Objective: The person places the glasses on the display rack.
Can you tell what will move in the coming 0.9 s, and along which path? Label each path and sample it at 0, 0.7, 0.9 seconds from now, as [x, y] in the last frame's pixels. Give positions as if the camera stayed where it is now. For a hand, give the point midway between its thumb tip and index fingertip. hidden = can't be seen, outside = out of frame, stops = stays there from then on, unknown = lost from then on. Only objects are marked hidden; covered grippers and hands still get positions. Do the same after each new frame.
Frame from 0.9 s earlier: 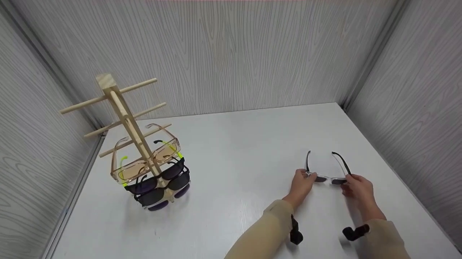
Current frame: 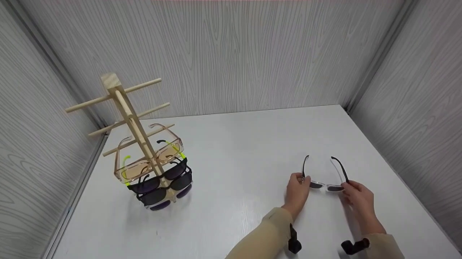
silver-framed sunglasses with black arms: [325, 186] [316, 186] [314, 186]
left hand: [303, 171] [293, 170] [290, 171]

